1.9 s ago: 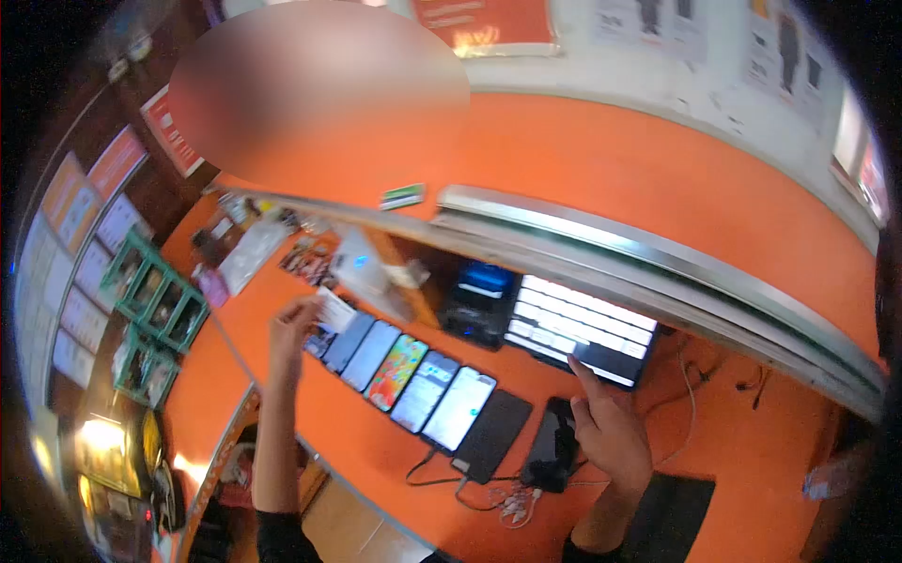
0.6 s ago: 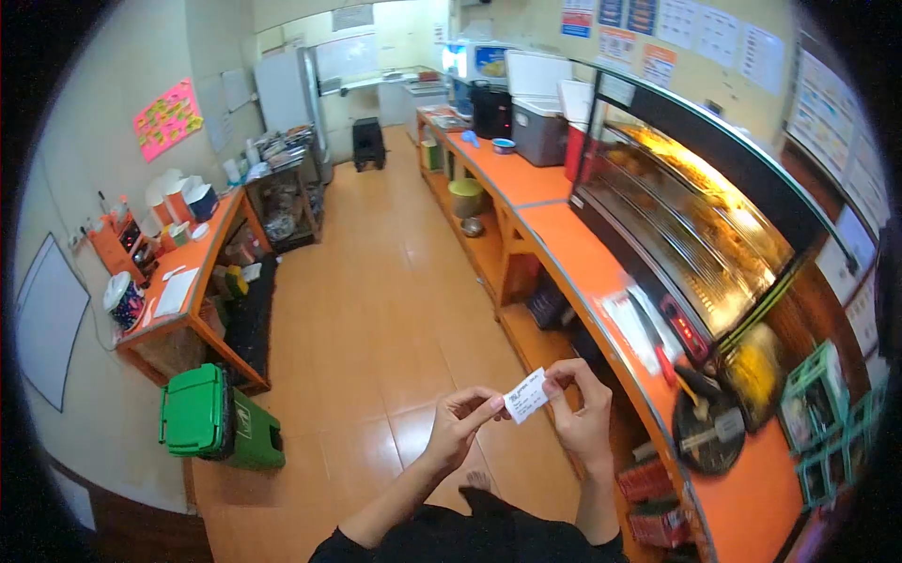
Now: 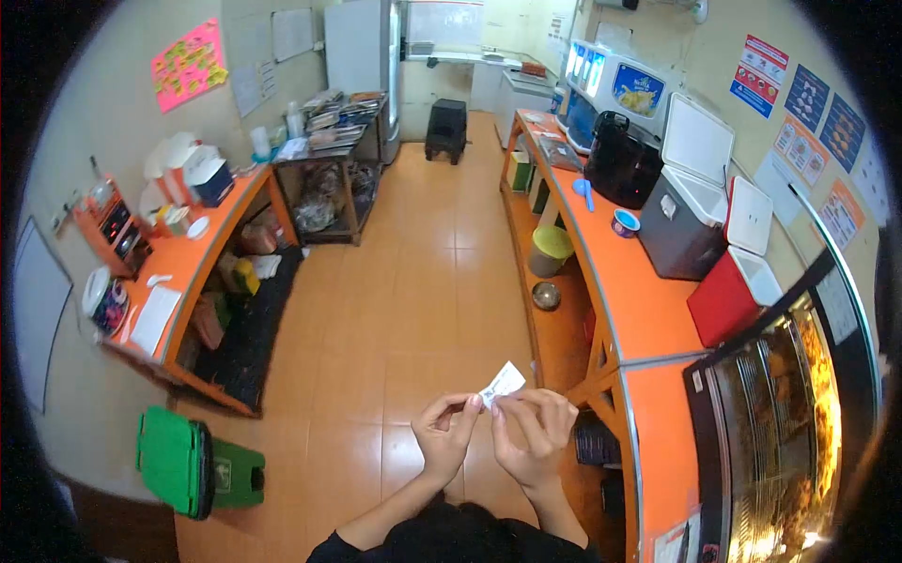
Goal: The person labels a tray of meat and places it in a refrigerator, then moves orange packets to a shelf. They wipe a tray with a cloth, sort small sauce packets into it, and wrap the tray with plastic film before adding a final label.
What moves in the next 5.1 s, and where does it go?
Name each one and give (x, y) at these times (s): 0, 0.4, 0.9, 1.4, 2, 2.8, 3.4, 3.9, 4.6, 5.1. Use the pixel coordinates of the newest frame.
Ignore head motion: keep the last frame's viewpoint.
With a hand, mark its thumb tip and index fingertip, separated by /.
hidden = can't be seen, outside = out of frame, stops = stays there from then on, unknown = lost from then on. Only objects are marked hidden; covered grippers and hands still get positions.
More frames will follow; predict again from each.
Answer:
white printed label sticker: (503, 384) (515, 215) (500, 139) (526, 121) (544, 136) (557, 148) (557, 148) (557, 148) (516, 112) (448, 95)
white label backing paper: hidden hidden hidden hidden (540, 123) (525, 130) (549, 139) (553, 144) hidden hidden
film-wrapped meat tray marked 20: (560, 152) (560, 152) (560, 152) (560, 152) (560, 152) (560, 152) (560, 152) (561, 151) (527, 115) (459, 92)
left hand: (474, 399)/(477, 395) (514, 213)/(517, 213) (499, 130)/(499, 131) (528, 114)/(529, 116) (538, 121)/(538, 124) (526, 128)/(524, 130) (546, 137)/(547, 138) (540, 147)/(544, 146) (502, 105)/(503, 104) (436, 94)/(435, 96)
right hand: (504, 404)/(508, 396) (525, 206)/(528, 200) (504, 131)/(506, 129) (530, 114)/(530, 115) (549, 129)/(549, 131) (545, 137)/(548, 137) (543, 140)/(553, 140) (560, 145)/(566, 149) (561, 121)/(555, 125) (489, 91)/(480, 94)

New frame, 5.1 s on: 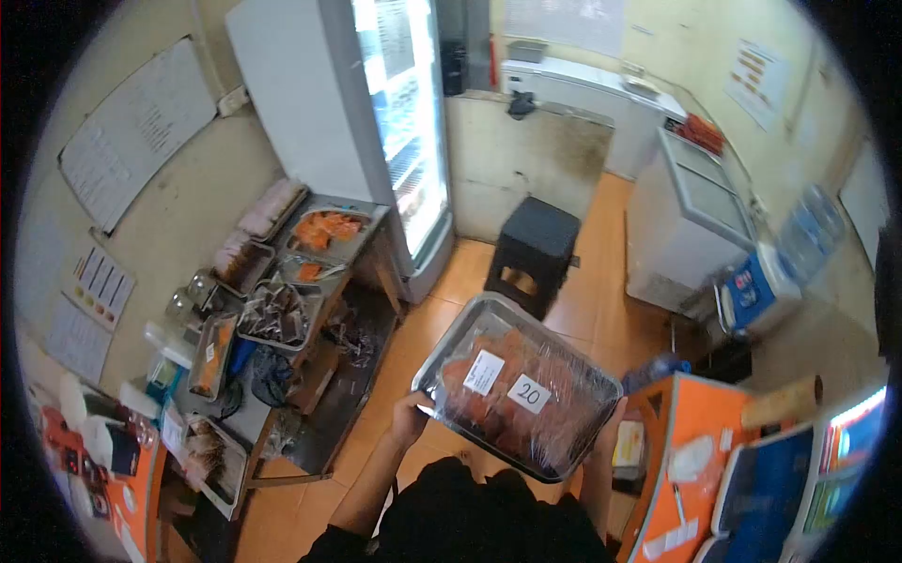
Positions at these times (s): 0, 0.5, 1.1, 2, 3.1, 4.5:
white printed label sticker: (483, 372) (403, 230) (311, 229) (389, 197) (400, 169) (399, 165)
film-wrapped meat tray marked 20: (517, 387) (440, 237) (354, 240) (414, 220) (422, 184) (421, 181)
glass refrigerator door: (407, 120) (407, 120) (388, 69) (478, 79) (503, 110) (506, 112)
left hand: (424, 397)/(434, 373) (487, 274)/(469, 266) (415, 237)/(387, 245) (409, 228)/(404, 231) (423, 188)/(416, 189) (425, 188)/(415, 188)
right hand: (624, 396)/(595, 380) (527, 202)/(509, 219) (358, 127)/(366, 118) (490, 135)/(506, 130) (514, 138)/(525, 138) (520, 139)/(530, 139)

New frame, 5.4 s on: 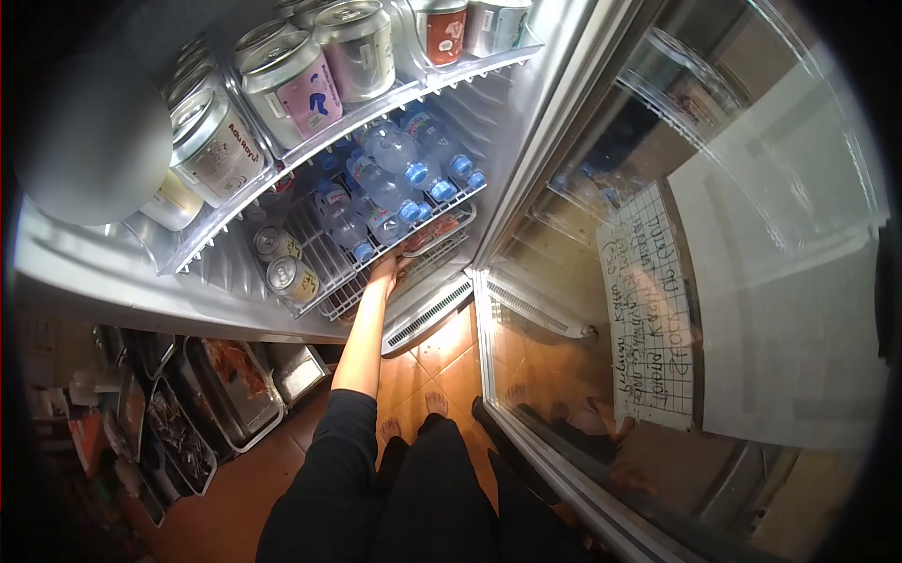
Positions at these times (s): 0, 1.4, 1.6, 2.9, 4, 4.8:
glass refrigerator door: (669, 289) (399, 157) (393, 126) (433, 205) (433, 205) hidden
open steel tray of orange packets: (237, 388) (237, 388) (237, 388) (237, 388) (123, 445) outside
clear plastic film scrap: hidden (196, 377) (196, 377) (196, 377) (217, 351) hidden
orange sauce packet: (206, 406) (206, 406) (206, 406) (202, 396) (138, 440) outside
left hand: (397, 235)/(400, 234) (259, 474)/(253, 463) (243, 452)/(237, 441) (204, 400)/(186, 381) (133, 480)/(128, 471) outside
right hand: (626, 448)/(647, 432) (255, 431)/(283, 398) (216, 404)/(235, 368) (214, 316)/(211, 302) (175, 293)/(188, 292) (150, 368)/(149, 359)

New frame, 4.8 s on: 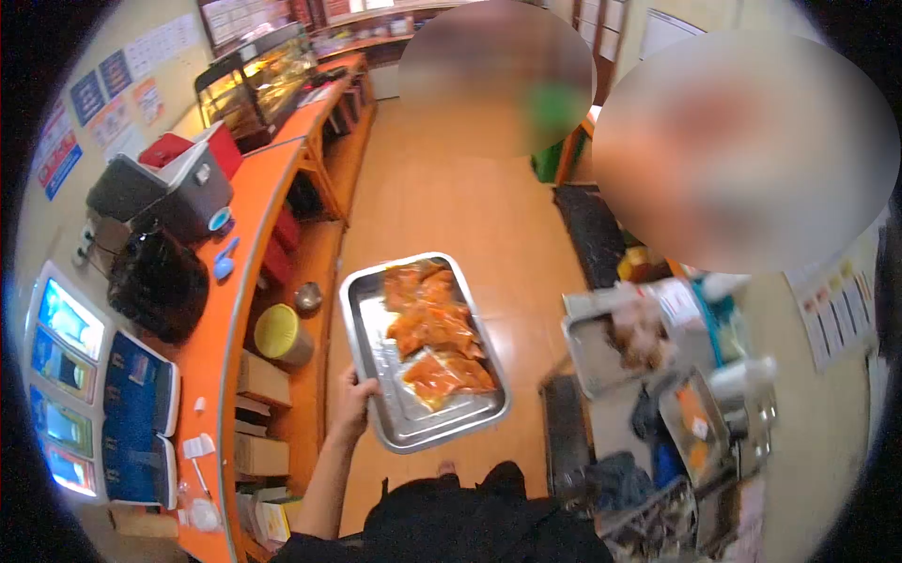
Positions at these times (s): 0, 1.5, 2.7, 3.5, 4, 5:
open steel tray of orange packets: (423, 352) (474, 74) (505, 74) (535, 72) (543, 70) (532, 74)
clear plastic film scrap: hidden (559, 144) (582, 144) (640, 89) (619, 80) hidden
green trash bin lid: (560, 119) (560, 119) (582, 124) (614, 89) (614, 77) (598, 129)
left hand: (377, 385)/(378, 362) (463, 80)/(460, 80) (494, 74)/(493, 76) (526, 68)/(521, 71) (535, 65)/(530, 67) (526, 69)/(520, 72)
right hand: (705, 549)/(710, 553) (556, 122)/(555, 127) (580, 135)/(582, 139) (637, 81)/(638, 83) (617, 68)/(618, 64) (584, 127)/(587, 129)

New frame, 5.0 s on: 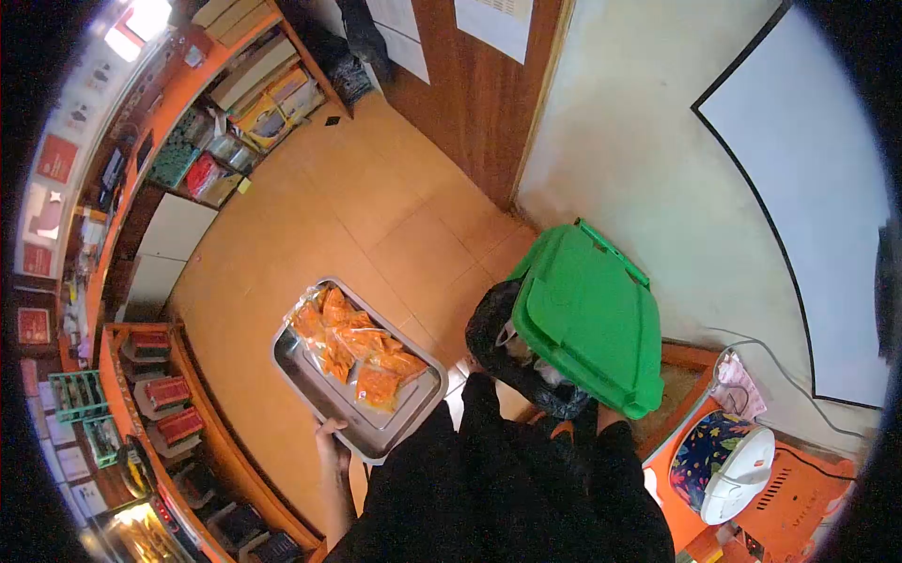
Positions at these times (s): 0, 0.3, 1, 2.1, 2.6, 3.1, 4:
open steel tray of orange packets: (358, 369) (360, 365) (319, 359) (130, 335) (113, 321) stops
orange sauce packet: hidden hidden (287, 361) (117, 297) (92, 306) (103, 318) (112, 338)
left hand: (340, 423)/(324, 394) (340, 418)/(325, 393) (329, 422)/(294, 401) (126, 345)/(126, 356) (108, 330)/(110, 339) (103, 324)/(106, 321) (107, 343)/(110, 346)
right hand: (559, 366)/(566, 352) (558, 376)/(561, 367) (284, 357)/(270, 342) (110, 294)/(115, 296) (89, 303)/(91, 303) (98, 318)/(99, 316) (102, 332)/(102, 332)

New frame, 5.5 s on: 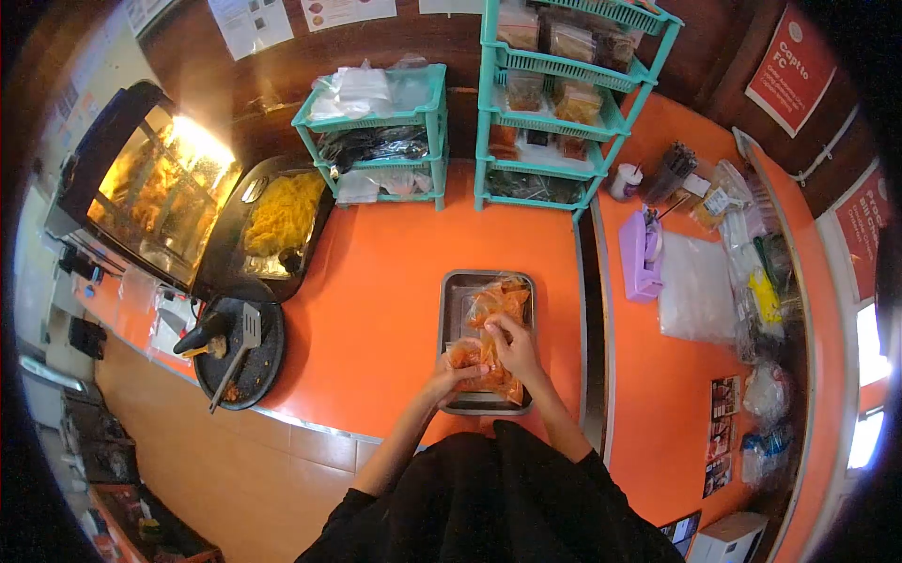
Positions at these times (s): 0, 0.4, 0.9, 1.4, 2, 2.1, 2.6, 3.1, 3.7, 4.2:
orange sauce packet: (492, 342) (483, 344) (446, 363) hidden hidden hidden hidden hidden hidden hidden
orange sauce packet: hidden hidden (486, 310) (461, 336) (449, 354) (450, 353) hidden hidden hidden hidden
orange sauce packet: hidden hidden hidden hidden (508, 291) (508, 290) (469, 348) (456, 366) hidden hidden
orange sauce packet: hidden hidden hidden hidden hidden hidden hidden (495, 321) (467, 347) (464, 364)
left hand: (488, 365)/(481, 345) (470, 357)/(465, 341) (439, 351)/(444, 330) (449, 342)/(446, 324) (453, 352)/(450, 331) (461, 365)/(450, 334) (457, 330)/(472, 324) (459, 357)/(459, 335) (449, 331)/(475, 335) (441, 338)/(466, 335)
right hand: (491, 322)/(493, 322) (494, 322)/(494, 326) (491, 305)/(498, 297) (473, 304)/(475, 311) (525, 277)/(534, 270) (523, 273)/(529, 274) (476, 320)/(477, 319) (498, 286)/(507, 283) (474, 358)/(471, 351) (491, 306)/(490, 299)

